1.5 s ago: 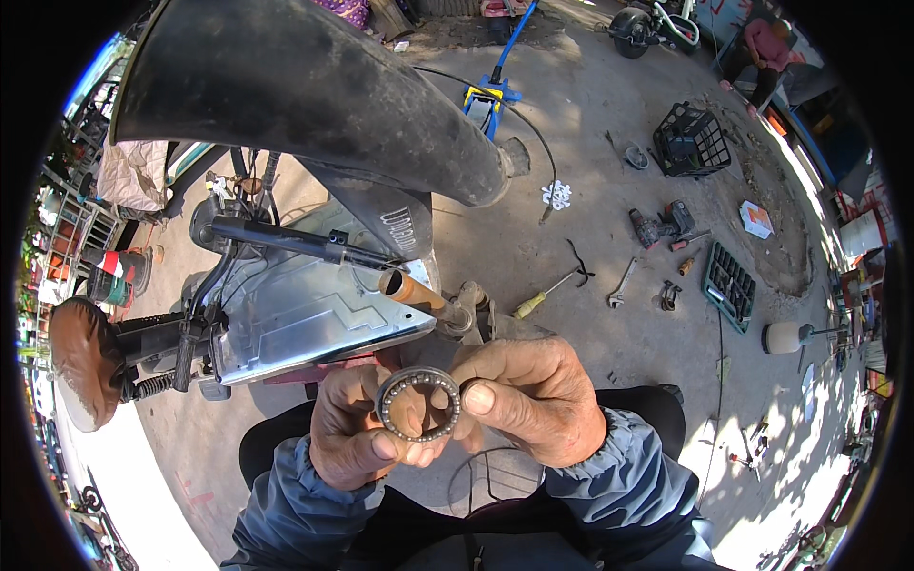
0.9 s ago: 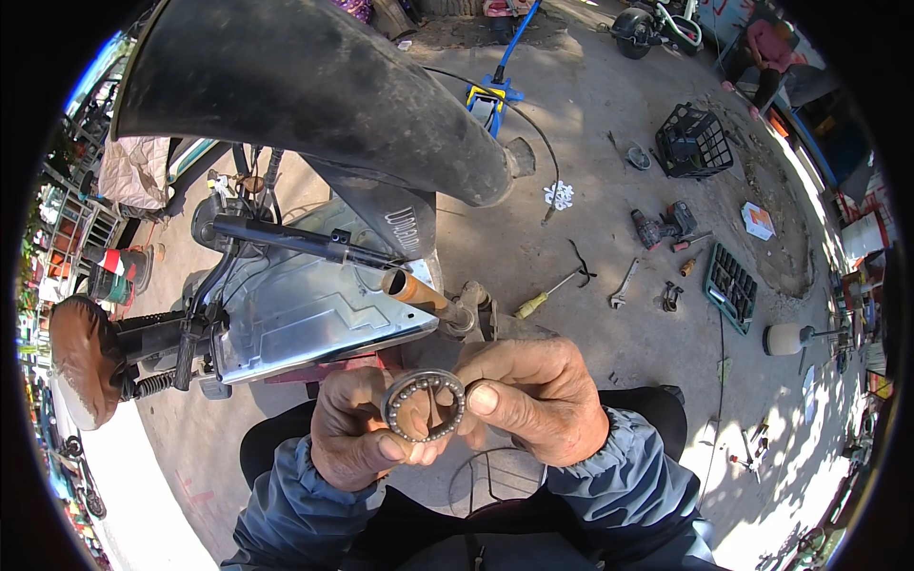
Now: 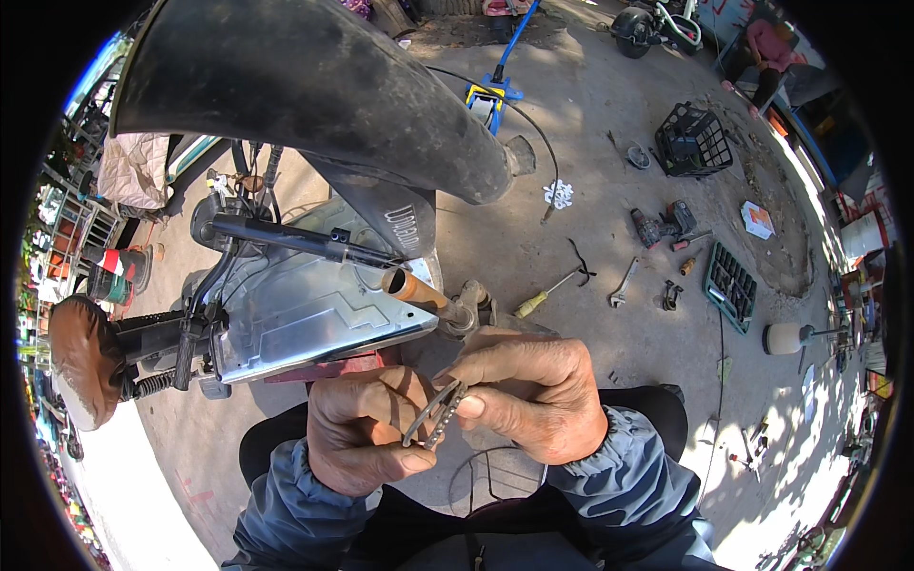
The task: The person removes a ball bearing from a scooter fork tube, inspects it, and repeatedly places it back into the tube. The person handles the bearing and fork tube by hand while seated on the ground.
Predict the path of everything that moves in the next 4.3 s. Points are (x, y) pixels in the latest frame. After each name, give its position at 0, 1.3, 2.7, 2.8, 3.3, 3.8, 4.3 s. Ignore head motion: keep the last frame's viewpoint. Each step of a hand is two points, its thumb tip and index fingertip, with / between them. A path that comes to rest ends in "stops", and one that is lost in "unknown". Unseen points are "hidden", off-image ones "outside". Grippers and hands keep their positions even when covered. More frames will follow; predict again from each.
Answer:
dark ball bearing ring: (446, 415) (507, 382) (437, 367) (435, 369) (435, 364) (436, 373) (452, 387)
thin metal race ring: (430, 413) (401, 394) (431, 364) (430, 366) (429, 361) (433, 372) (433, 377)
left hand: (435, 472)/(420, 437) (404, 455)/(406, 415) (435, 408)/(436, 382) (429, 410)/(434, 384) (413, 397)/(434, 368) (414, 407)/(434, 386) (405, 418)/(437, 393)
right hand: (466, 412)/(434, 382) (497, 371)/(442, 360) (463, 365)/(452, 353) (463, 366)/(449, 356) (470, 367)/(453, 362) (473, 381)/(456, 370) (471, 386)/(459, 368)

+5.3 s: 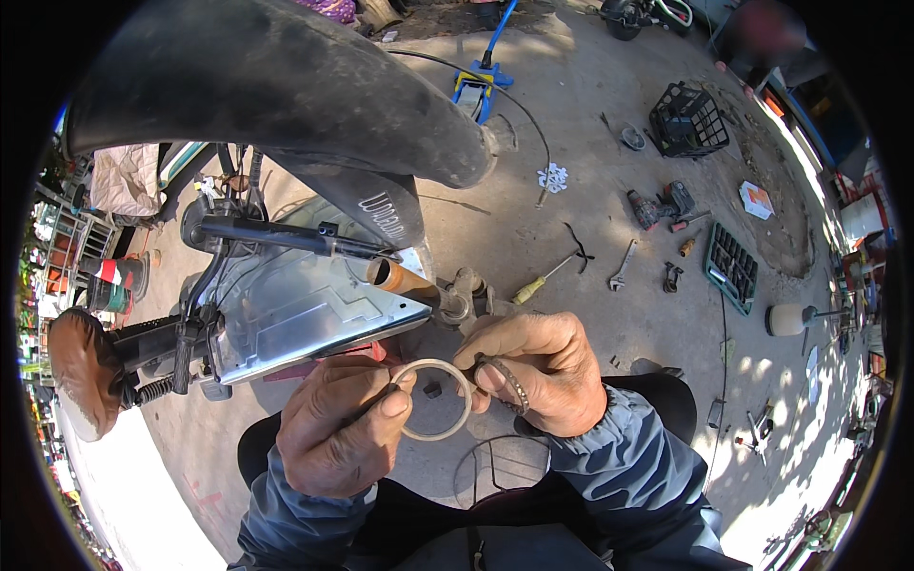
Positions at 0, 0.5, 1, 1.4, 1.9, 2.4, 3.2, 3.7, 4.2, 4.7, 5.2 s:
dark ball bearing ring: (501, 384) (501, 390) (462, 355) (466, 347) (470, 351) (463, 347) (469, 356) (472, 353) (454, 354) (451, 355) (509, 258)
thin metal race ring: (431, 400) (437, 396) (436, 352) (454, 347) (462, 352) (456, 347) (464, 355) (467, 352) (452, 353) (448, 353) (509, 256)
left hand: (404, 399)/(411, 391) (409, 396)/(414, 382) (441, 402)/(446, 370) (457, 391)/(463, 372) (480, 389)/(473, 373) (465, 385)/(465, 382) (442, 380)/(465, 371) (451, 384)/(468, 368) (441, 391)/(457, 374) (443, 391)/(449, 377) (335, 315)/(299, 231)
right hand: (485, 375)/(461, 360) (488, 381)/(461, 364) (471, 345)/(456, 330) (473, 339)/(466, 322) (482, 342)/(481, 324) (471, 339)/(464, 327) (506, 360)/(480, 363) (503, 358)/(485, 362) (478, 363)/(474, 365) (473, 362)/(468, 363) (529, 257)/(526, 267)

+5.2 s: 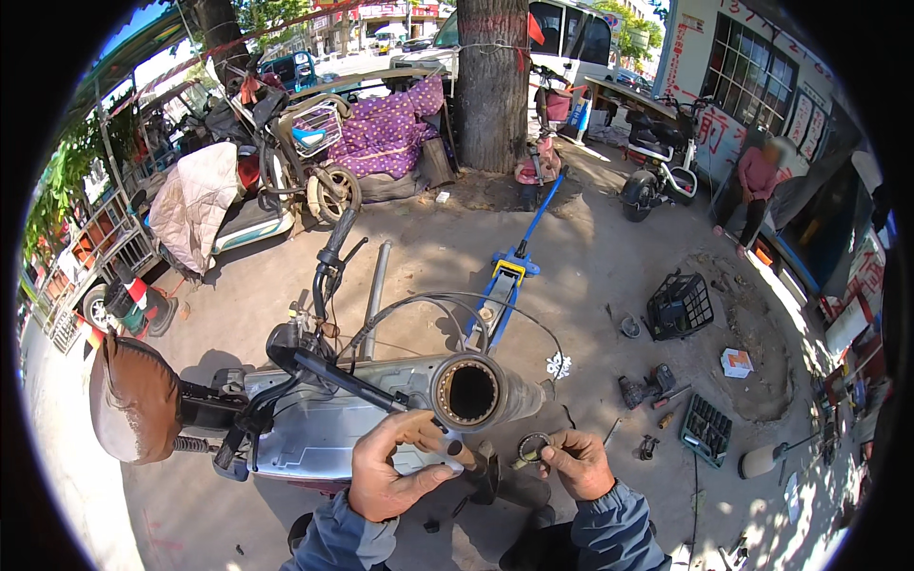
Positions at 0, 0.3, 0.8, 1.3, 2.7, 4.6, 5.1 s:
dark ball bearing ring: (534, 448) (556, 401) (562, 408) (561, 407) (556, 406) (557, 415) (557, 416)
thin metal race ring: (534, 447) (556, 400) (562, 406) (561, 406) (556, 405) (557, 413) (557, 414)
rusty ball bearing ring: (468, 391) (468, 391) (465, 397) (465, 394) (393, 314) (378, 380) (374, 389)
left hand: (457, 473)/(433, 421) (446, 454)/(464, 395) (416, 433)/(438, 417) (424, 431)/(440, 413) (342, 334)/(380, 323) (327, 402)/(351, 397) (328, 396)/(359, 389)
right hand: (546, 449)/(542, 454) (565, 406)/(563, 415) (571, 411)/(565, 417) (571, 411)/(566, 418) (564, 412)/(560, 418) (567, 415)/(564, 423) (566, 415)/(564, 425)

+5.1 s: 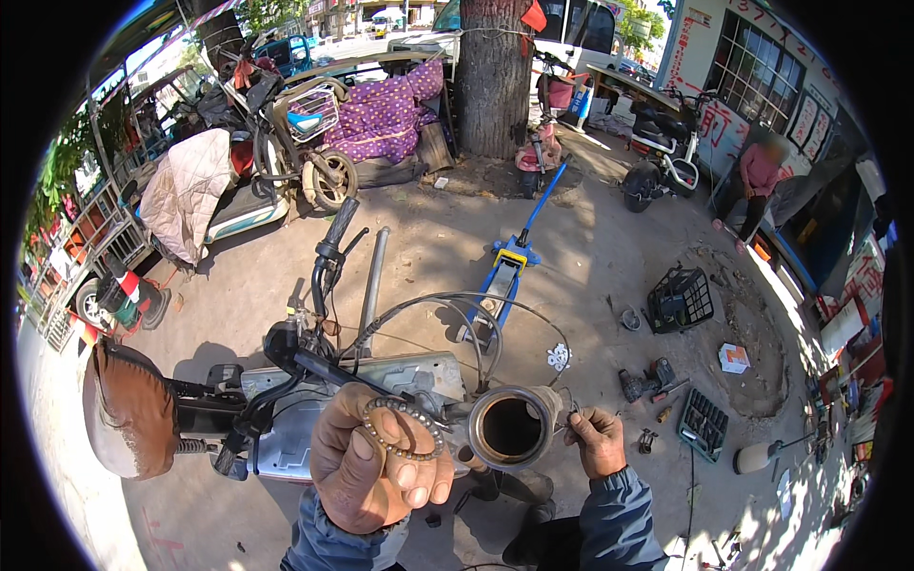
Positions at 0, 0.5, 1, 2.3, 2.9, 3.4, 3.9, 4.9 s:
dark ball bearing ring: (566, 417) (566, 417) (566, 416) (566, 414) (561, 401) (662, 471) stops
thin metal race ring: (566, 415) (566, 415) (566, 415) (566, 413) (561, 401) (662, 471) stops
rusty ball bearing ring: (403, 428) (402, 430) (425, 440) (404, 420) (309, 445) hidden hidden hidden
left hand: (349, 437)/(383, 425) (349, 434)/(383, 422) (370, 453)/(398, 438) (350, 421)/(383, 416) (271, 469)/(310, 452) outside/(558, 566) (599, 570)/(607, 563) outside/(597, 562)

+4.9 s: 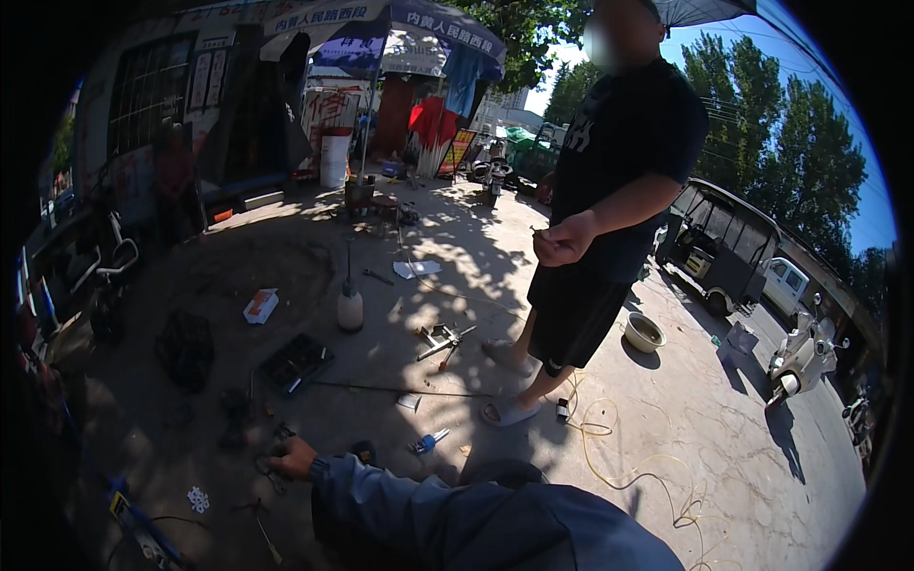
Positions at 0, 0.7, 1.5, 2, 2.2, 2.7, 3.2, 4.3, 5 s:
dark ball bearing ring: (267, 464) (266, 462) (270, 463) (266, 463) (267, 463) (264, 465) (218, 373) (247, 481) (254, 487)
thin metal race ring: (267, 464) (266, 462) (270, 463) (266, 463) (267, 463) (264, 465) (218, 373) (247, 481) (254, 487)
right hand: (265, 458)/(269, 464) (262, 459)/(269, 465) (265, 458)/(272, 465) (268, 460)/(269, 461) (266, 462)/(268, 463) (267, 461)/(272, 466) (224, 377)/(230, 376) (248, 483)/(251, 474) (255, 487)/(259, 483)

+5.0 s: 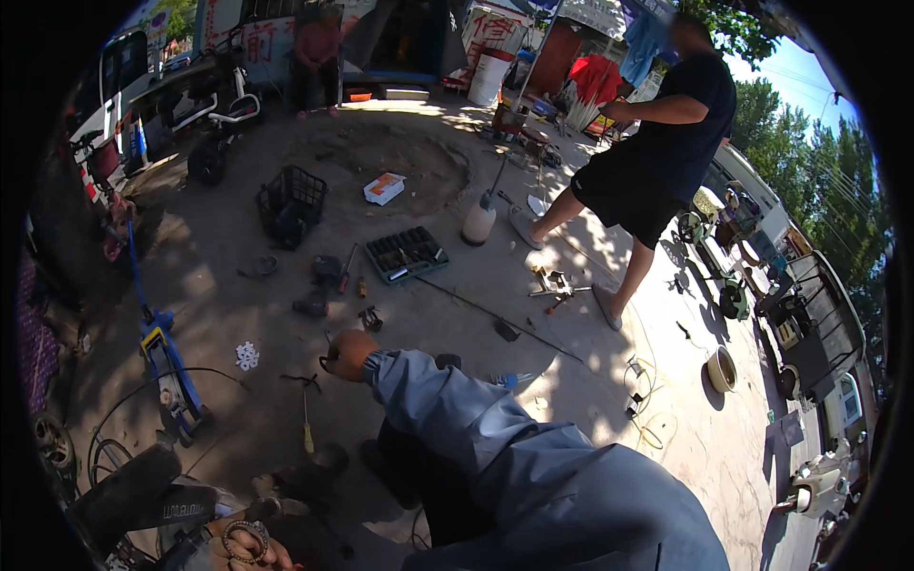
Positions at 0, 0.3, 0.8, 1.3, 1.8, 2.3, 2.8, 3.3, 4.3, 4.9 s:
rusty ball bearing ring: (246, 541) (241, 545) (238, 546) (232, 555) outside outside (229, 554) (223, 544) (223, 552) (221, 553)
left hand: (236, 565)/(242, 545) (231, 556)/(235, 533) outside/(231, 550) outside/(228, 562) outside/(226, 570) outside outside/(216, 560) (206, 569)/(214, 553) outside/(220, 554) outside/(218, 559)

